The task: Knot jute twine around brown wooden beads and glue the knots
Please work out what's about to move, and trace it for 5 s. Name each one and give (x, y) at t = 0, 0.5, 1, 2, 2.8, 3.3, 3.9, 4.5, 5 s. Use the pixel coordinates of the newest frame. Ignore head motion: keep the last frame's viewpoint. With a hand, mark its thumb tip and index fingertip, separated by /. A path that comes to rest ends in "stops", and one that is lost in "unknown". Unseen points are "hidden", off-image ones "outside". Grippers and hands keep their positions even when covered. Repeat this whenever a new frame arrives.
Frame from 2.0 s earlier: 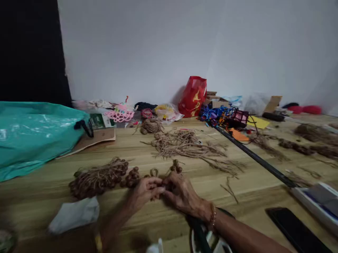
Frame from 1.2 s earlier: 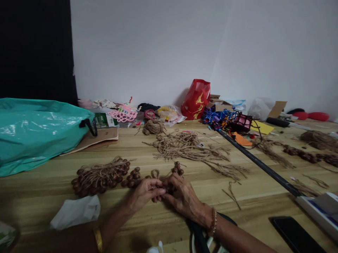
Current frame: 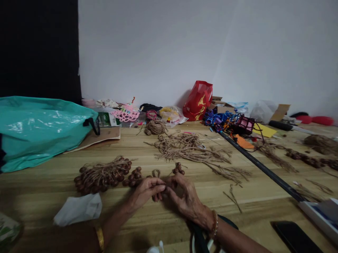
left hand: (167, 187)/(166, 190) (167, 188)/(165, 191) (166, 184)/(166, 188) (167, 191)/(165, 182) (167, 192)/(166, 182) (167, 192)/(166, 182) (168, 189)/(166, 187) stops
right hand: (168, 188)/(168, 188) (165, 191)/(163, 188) (167, 191)/(165, 189) (165, 192)/(163, 189) (164, 192)/(164, 189) (165, 191)/(164, 189) (166, 191)/(165, 188) (166, 191)/(164, 186) (173, 178)/(172, 178)

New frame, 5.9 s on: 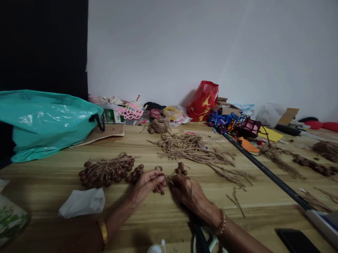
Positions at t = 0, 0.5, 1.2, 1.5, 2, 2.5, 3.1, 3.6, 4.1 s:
white glue bottle with green-yellow label: (156, 249) (156, 249) (156, 249) (156, 249) (155, 243) (183, 170) (181, 171) (182, 168) (185, 166)
left hand: (166, 177)/(165, 179) (167, 179)/(165, 179) (167, 180)/(166, 179) (166, 179)/(167, 181) (167, 180)/(167, 181) (169, 187)/(167, 181) (166, 184)/(163, 178) (165, 180)/(164, 178) (167, 179)/(166, 180)
right hand: (177, 188)/(174, 188) (176, 184)/(174, 185) (179, 184)/(176, 183) outside/(160, 228) outside/(149, 252) (186, 166)/(180, 167) (183, 169)/(179, 168) (184, 170)/(185, 171) (191, 162)/(188, 166)

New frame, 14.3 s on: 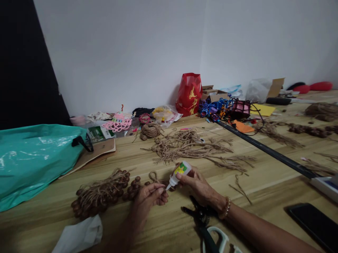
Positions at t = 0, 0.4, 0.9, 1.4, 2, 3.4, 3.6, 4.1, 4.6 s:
white glue bottle with green-yellow label: (180, 172) (180, 171) (181, 170) (181, 169) (180, 172) (176, 178) stops
left hand: (166, 189)/(166, 189) (166, 190)/(166, 188) (165, 191)/(165, 188) (170, 195)/(165, 192) (165, 198)/(167, 196) stops
right hand: (176, 176)/(176, 178) (178, 173)/(177, 175) (178, 172)/(177, 173) (181, 168)/(179, 168) (177, 174)/(175, 172) (172, 184)/(174, 185) (173, 182)/(175, 182) (172, 184)/(174, 184) (174, 180)/(176, 182)

